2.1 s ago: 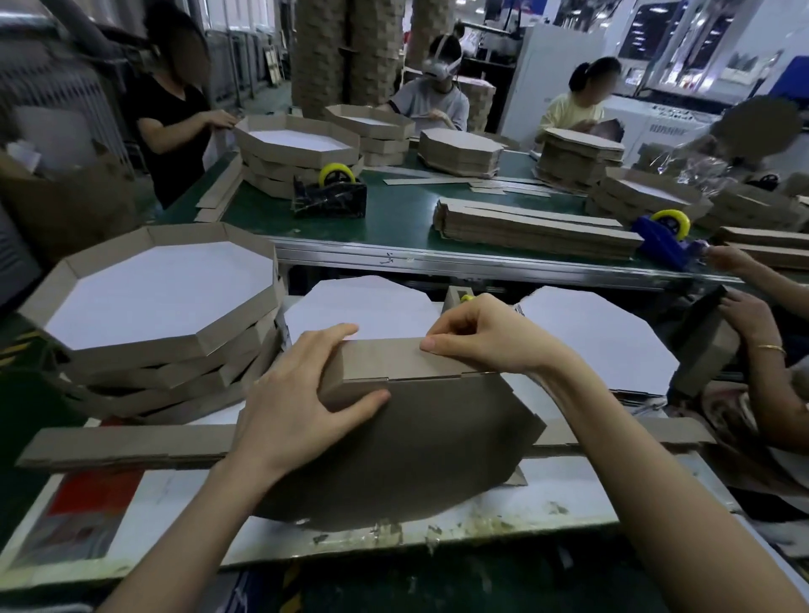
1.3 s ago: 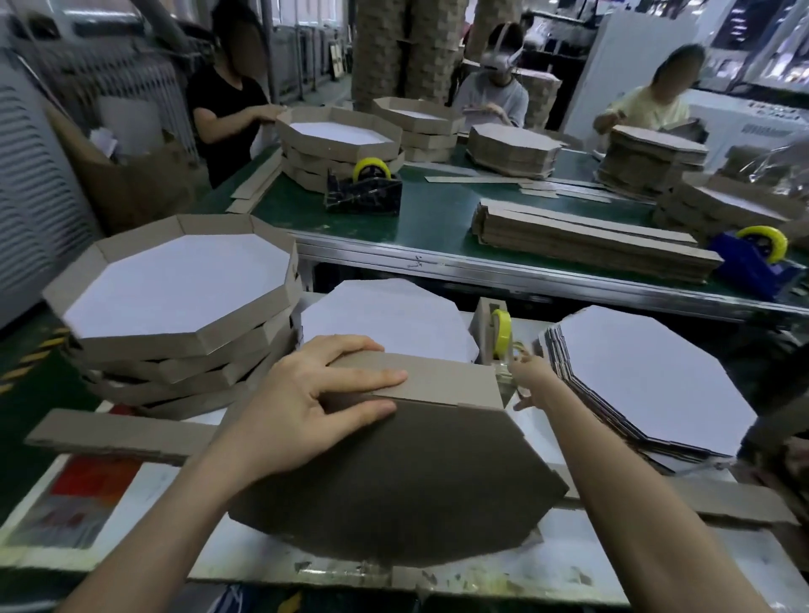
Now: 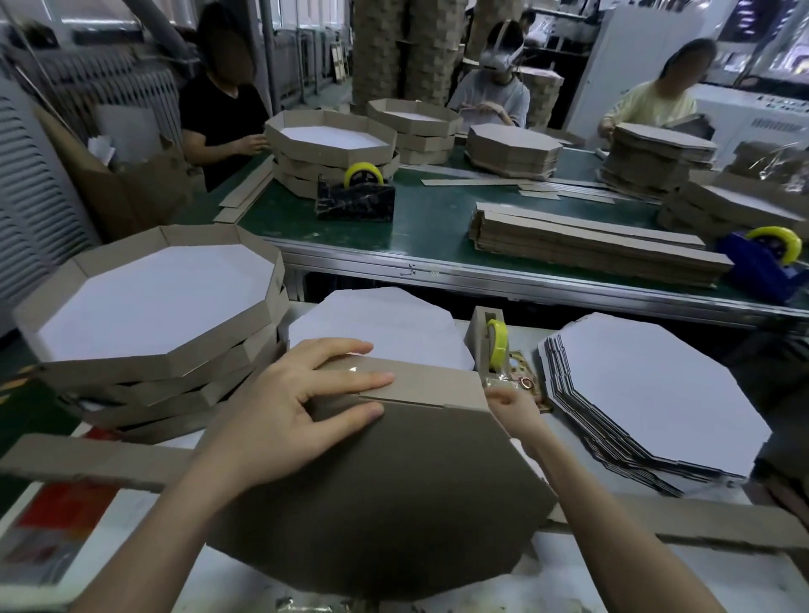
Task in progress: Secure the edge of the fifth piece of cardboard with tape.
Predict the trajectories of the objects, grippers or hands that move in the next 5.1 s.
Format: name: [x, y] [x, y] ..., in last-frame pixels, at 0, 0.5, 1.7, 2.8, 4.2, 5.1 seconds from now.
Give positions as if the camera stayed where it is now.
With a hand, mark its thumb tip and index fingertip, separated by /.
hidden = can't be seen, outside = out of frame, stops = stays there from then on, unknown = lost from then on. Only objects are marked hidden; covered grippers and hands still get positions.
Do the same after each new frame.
octagonal cardboard tray with partly attached rim: [377, 478] [344, 510] [328, 516] [372, 462] [336, 489] [319, 535]
piece of clear tape: [493, 384] [409, 327] hidden hidden hidden hidden
left hand: [378, 410]/[395, 374] [373, 420]/[363, 365] [395, 426]/[393, 395] [403, 411]/[405, 364] [429, 460]/[410, 358] [337, 471]/[369, 426]
right hand: [484, 401]/[475, 399] [433, 335]/[414, 331] [453, 478]/[438, 516] [508, 367]/[507, 366] [460, 379]/[440, 349] [390, 417]/[389, 333]

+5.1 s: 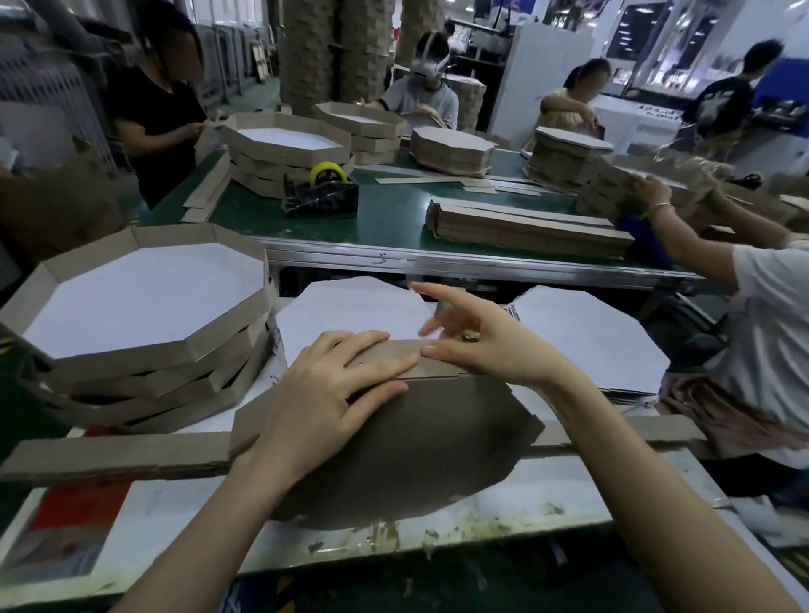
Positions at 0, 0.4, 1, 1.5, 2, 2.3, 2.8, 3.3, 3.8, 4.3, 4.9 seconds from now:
octagonal cardboard tray with partly attached rim: [386, 435] [385, 432] [374, 438] [373, 434] [393, 417] [406, 405] [413, 388] [408, 385] [403, 390] [398, 396] [391, 399]
piece of clear tape: [415, 286] [473, 260] [427, 383] [430, 392] hidden hidden hidden hidden hidden hidden hidden
piece of clear tape: hidden hidden hidden hidden hidden hidden hidden [482, 328] [485, 358] hidden hidden
left hand: [399, 381]/[413, 352] [398, 369]/[411, 346] [397, 375]/[395, 338] [428, 369]/[434, 342] [442, 357]/[438, 339] [439, 363]/[436, 341] [435, 350]/[433, 330] [433, 346]/[433, 324] [432, 348]/[431, 328] [438, 354]/[429, 313] [389, 366]/[357, 301]
right hand: [424, 347]/[413, 288] [439, 338]/[461, 258] [458, 393]/[428, 386] [453, 398]/[419, 391] [505, 305]/[506, 306] [482, 332]/[481, 338] [471, 342]/[470, 342] [482, 337]/[478, 338] [479, 368]/[476, 379] [452, 336]/[441, 323] [454, 304]/[435, 271]

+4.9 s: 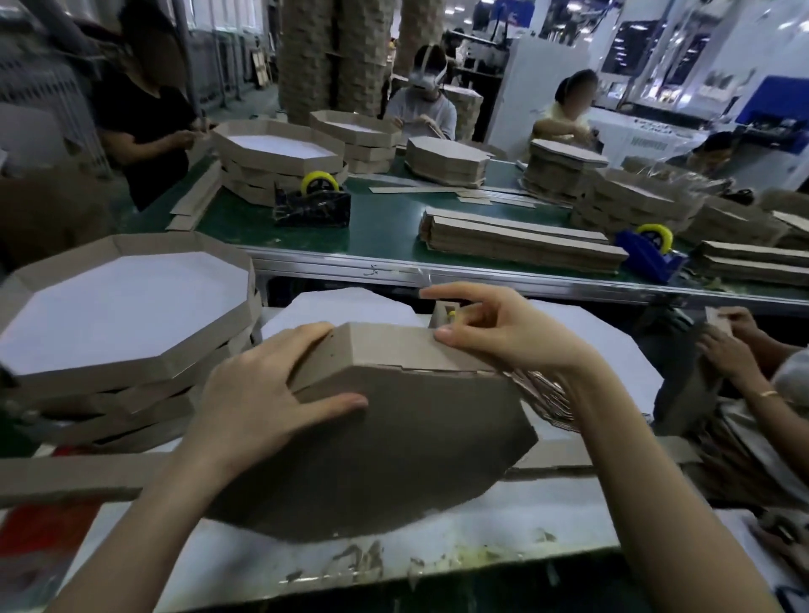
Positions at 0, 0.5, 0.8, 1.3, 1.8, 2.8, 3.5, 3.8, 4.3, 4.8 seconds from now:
octagonal cardboard tray with partly attached rim: [367, 432] [331, 464] stops
piece of clear tape: hidden [369, 300] [414, 302] [382, 327] [373, 404] [367, 385] [383, 383] [384, 380] [386, 374] [388, 368]
left hand: [363, 399]/[334, 324] [333, 430]/[327, 343] [356, 406]/[371, 376] [360, 400]/[336, 350] [354, 398]/[380, 368] [347, 389]/[364, 362] [354, 401]/[373, 374] [353, 404]/[375, 376] [351, 388]/[356, 354] [355, 394]/[350, 380]
right hand: [436, 329]/[418, 293] [375, 368]/[363, 310] [416, 326]/[405, 314] [405, 343]/[395, 341] [414, 417]/[377, 412] [429, 440]/[420, 453] [383, 359]/[381, 359] [381, 357]/[375, 357] [371, 443]/[379, 364] [396, 350]/[401, 357]

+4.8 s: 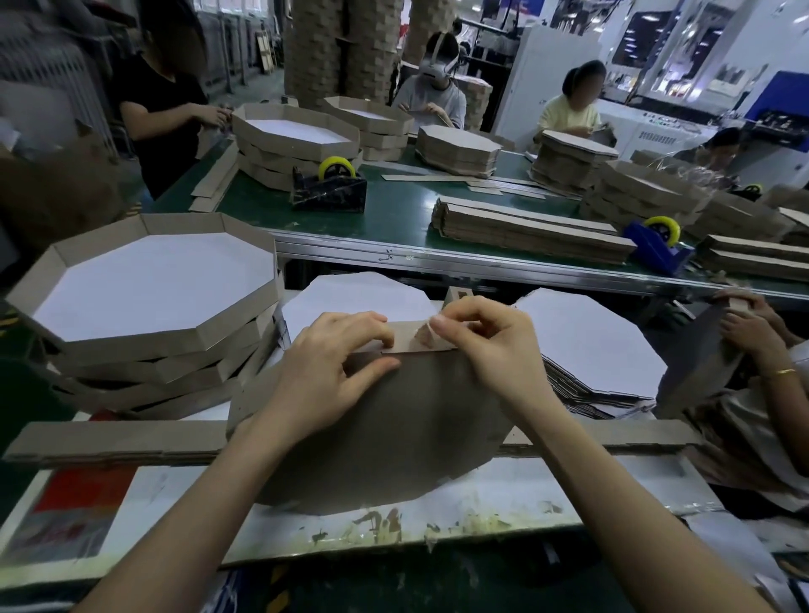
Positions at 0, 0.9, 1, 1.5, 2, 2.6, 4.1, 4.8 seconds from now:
octagonal cardboard tray with partly attached rim: [375, 417] [380, 414] [379, 415] [380, 413] [382, 410] [379, 409] [410, 387] [426, 367]
piece of clear tape: [426, 335] [479, 291] [475, 278] [427, 260] [411, 316] [384, 301] hidden hidden
left hand: [395, 359]/[390, 347] [399, 354]/[390, 343] [401, 356]/[392, 347] [406, 364]/[391, 352] [434, 354]/[392, 294] [366, 300]/[361, 308] [440, 353]/[450, 320] [438, 339]/[446, 313]
right hand: [434, 319]/[439, 325] [481, 258]/[485, 263] [489, 242]/[497, 240] [449, 258]/[443, 258] [418, 283]/[418, 283] [440, 325]/[425, 279] [489, 333]/[491, 337] [475, 332]/[478, 333]

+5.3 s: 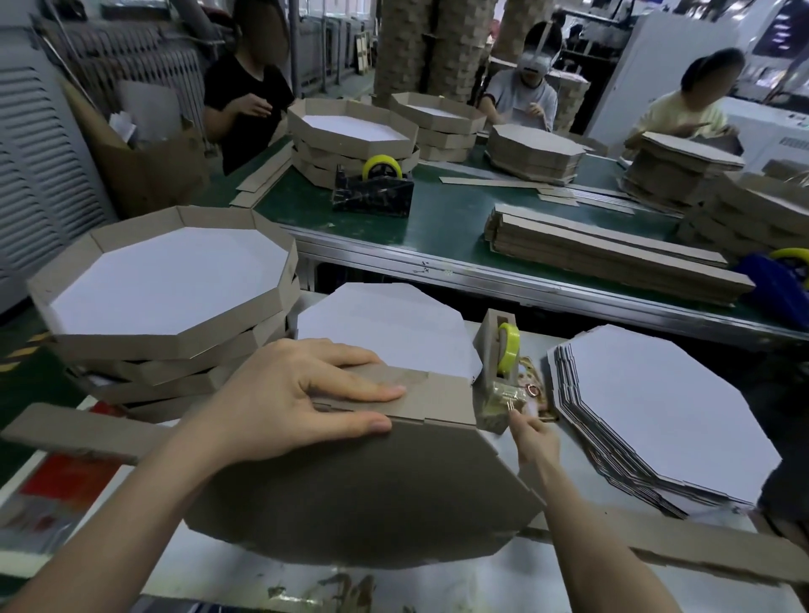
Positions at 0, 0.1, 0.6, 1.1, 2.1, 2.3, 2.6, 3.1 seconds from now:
octagonal cardboard tray with partly attached rim: [365, 465] [365, 469] [354, 479] [312, 515] [283, 524] [282, 519] [277, 523] [286, 521]
piece of clear tape: [516, 394] [516, 395] [499, 366] [414, 315] [356, 481] [366, 467] [382, 457] [369, 463]
left hand: [387, 431]/[414, 387] [389, 433]/[413, 390] [380, 417]/[413, 386] [365, 449]/[379, 357] [346, 444]/[388, 406] [347, 440]/[389, 399] [379, 437]/[392, 405] [390, 453]/[387, 411]
right hand: [510, 416]/[507, 428] [513, 414]/[507, 425] [492, 371]/[489, 368] [430, 341]/[413, 323] [393, 519]/[357, 482] [385, 505]/[357, 466] [396, 482]/[366, 448] [373, 526]/[334, 551]

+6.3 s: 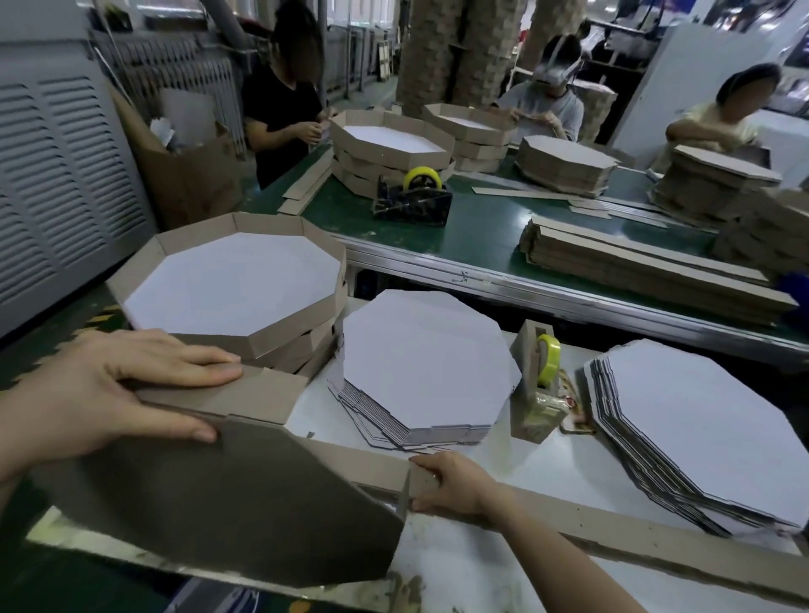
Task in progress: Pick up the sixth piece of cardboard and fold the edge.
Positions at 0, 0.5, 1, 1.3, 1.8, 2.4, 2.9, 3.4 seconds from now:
octagonal cardboard tray with partly attached rim: hidden [190, 522] [234, 539] [300, 562] outside outside outside [324, 587]
right hand: [412, 504]/[409, 468] [448, 516]/[449, 470] [466, 501]/[486, 454] [480, 450]/[473, 445] [462, 398]/[437, 374] [492, 408]/[491, 448] [407, 510]/[394, 520] [383, 513]/[390, 516]

